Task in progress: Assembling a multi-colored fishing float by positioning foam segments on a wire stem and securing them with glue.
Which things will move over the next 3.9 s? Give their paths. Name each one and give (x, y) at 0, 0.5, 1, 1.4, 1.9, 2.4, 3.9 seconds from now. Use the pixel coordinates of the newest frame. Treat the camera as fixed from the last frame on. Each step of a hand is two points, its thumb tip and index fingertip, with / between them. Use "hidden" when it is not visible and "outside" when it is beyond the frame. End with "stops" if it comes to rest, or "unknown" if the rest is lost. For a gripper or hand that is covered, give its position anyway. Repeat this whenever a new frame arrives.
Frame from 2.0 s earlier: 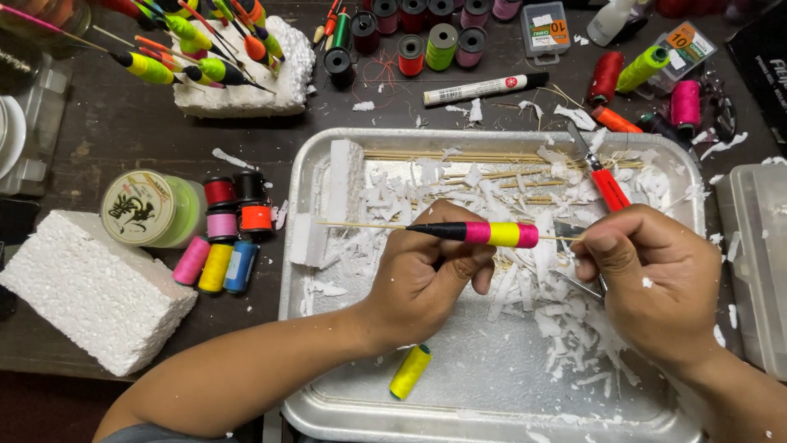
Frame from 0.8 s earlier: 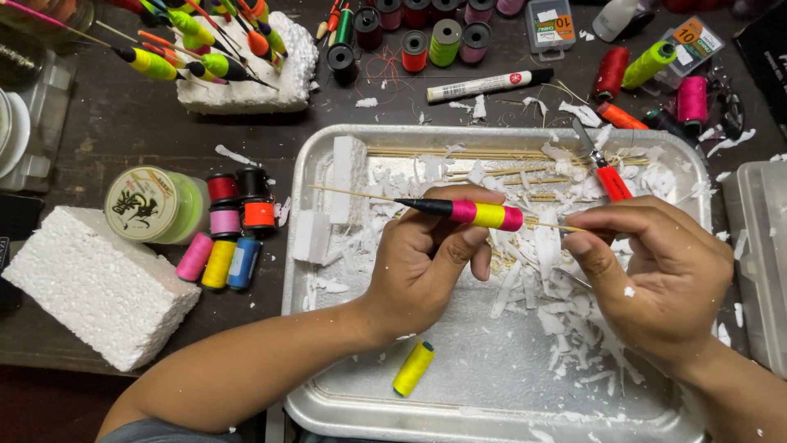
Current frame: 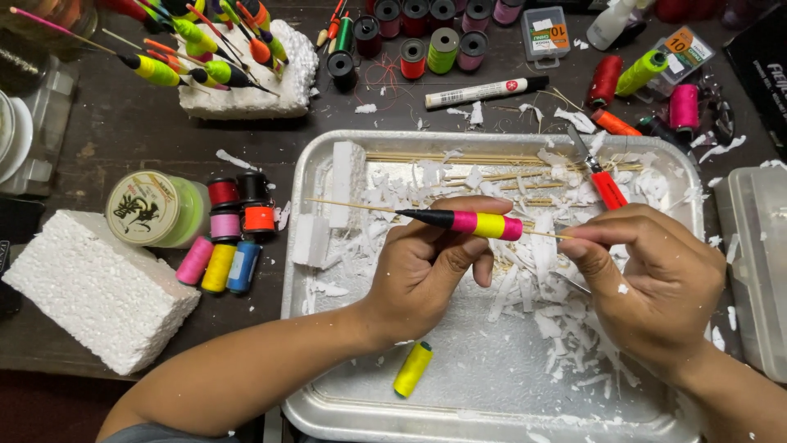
black, pink and yellow fishing float: (465, 223) (456, 211) (468, 200) (468, 201) (468, 202) (469, 204) (468, 213)
neon yellow thread spool: (412, 369) (457, 393) (474, 408) (473, 396) (460, 393) (457, 399) (457, 399)
left hand: (483, 239)/(503, 211) (477, 230)/(498, 208) (479, 238)/(493, 232) (481, 240)/(501, 234) (482, 243)/(503, 239) (481, 243)/(503, 242) (481, 236)/(509, 204)
right hand: (563, 237)/(575, 238) (563, 233)/(574, 236) (586, 222)/(583, 231) (592, 225)/(577, 247) (601, 230)/(580, 273) (606, 229)/(589, 288) (579, 236)/(574, 241)

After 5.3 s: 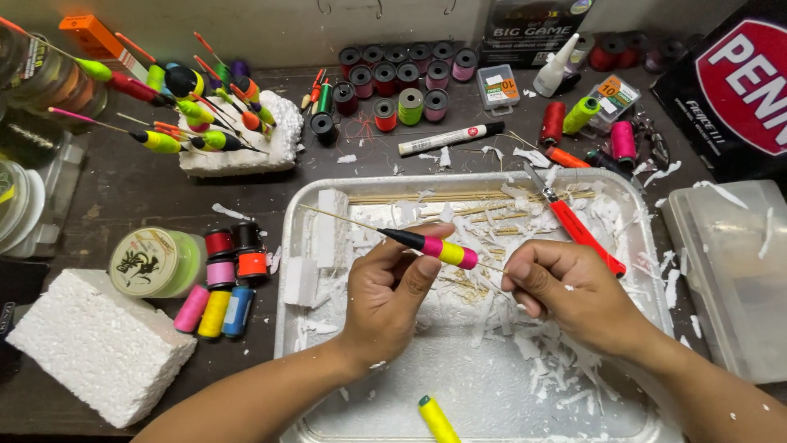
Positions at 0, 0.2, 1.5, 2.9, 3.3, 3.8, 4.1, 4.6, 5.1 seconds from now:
white glue bottle: (552, 73) (552, 73) (552, 73) (658, 123) (654, 183) (625, 168) (591, 146) (574, 136) (579, 130)
left hand: (434, 261)/(447, 232) (434, 261)/(444, 235) (430, 255)/(447, 236) (436, 257)/(453, 238) (435, 258)/(451, 239) (438, 260)/(454, 239) (436, 261)/(453, 242) (439, 265)/(446, 256) (440, 264)/(448, 248)
right hand: (513, 264)/(505, 288) (513, 265)/(508, 290) (557, 74)/(585, 62) (678, 95)/(639, 94) (708, 142)/(645, 205) (647, 128)/(621, 151) (591, 119)/(573, 132) (564, 138)/(579, 114) (569, 137)/(578, 120)

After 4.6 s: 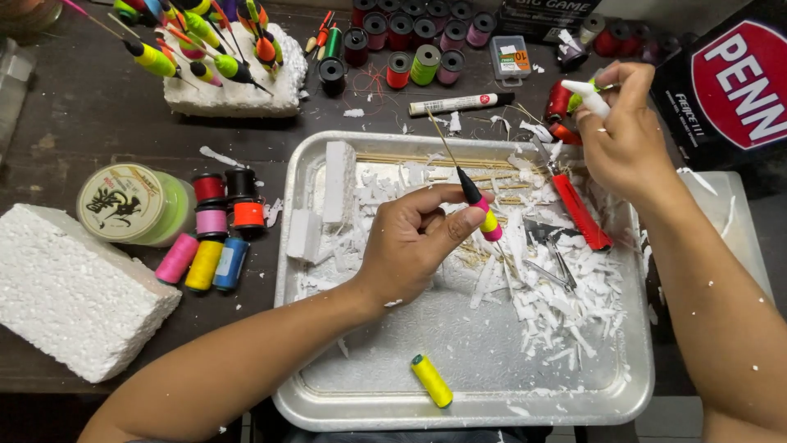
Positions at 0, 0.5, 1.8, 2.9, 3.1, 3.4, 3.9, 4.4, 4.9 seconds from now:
white glue bottle: (598, 106) (598, 103) (617, 86) (560, 223) (530, 263) (514, 267) (538, 260) (566, 234) (550, 247)
left hand: (477, 216)/(475, 211) (476, 216)/(477, 203) (475, 218)/(475, 205) (472, 208)/(480, 186) (470, 208)/(478, 187) (473, 210)/(483, 189) (472, 214)/(482, 197) (475, 215)/(484, 194) (451, 199)/(472, 186)
right hand: (589, 107)/(606, 85) (588, 109)/(599, 93) (602, 74)/(591, 91) (550, 241)/(554, 208) (516, 279)/(531, 243) (501, 275)/(520, 253) (522, 271)/(534, 239) (535, 240)/(543, 228) (495, 258)/(521, 241)

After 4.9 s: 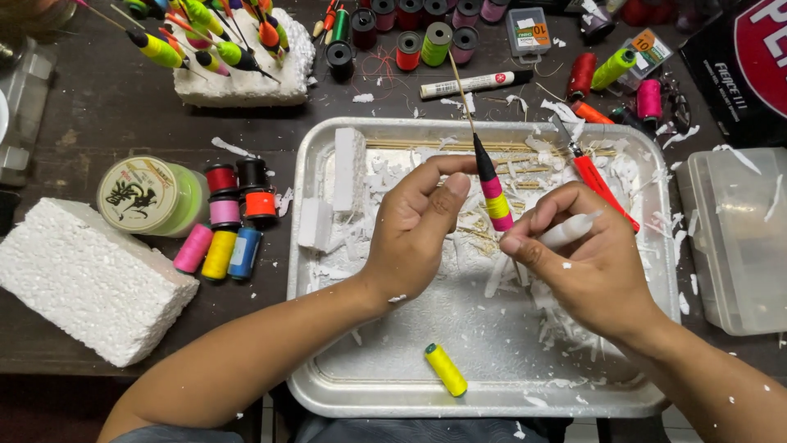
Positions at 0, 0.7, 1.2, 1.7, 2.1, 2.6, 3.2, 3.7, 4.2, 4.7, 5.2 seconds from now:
black, pink and yellow fishing float: (491, 187) (494, 201) (489, 200) (492, 204) (495, 206) (497, 208) (497, 209) (502, 213) stops
white glue bottle: (567, 231) (579, 214) (547, 253) (544, 261) (547, 264) (549, 267) (573, 264) (586, 249) (576, 252) (578, 253) (590, 246)
left hand: (459, 182)/(482, 169) (488, 195)/(507, 178) (483, 197)/(498, 177) (489, 205)/(502, 182) (492, 207)/(504, 186) (495, 210)/(507, 189) (494, 208)/(507, 188) (498, 210)/(511, 192) (500, 214)/(515, 198) stops
right hand: (508, 244)/(536, 226) (564, 226)/(572, 198) (526, 271)/(547, 235) (524, 267)/(554, 244) (527, 265)/(557, 243) (527, 265)/(555, 246) (558, 268)/(584, 243) (575, 256)/(608, 229) (564, 256)/(596, 231) (566, 254)/(598, 230) (578, 247)/(606, 227)

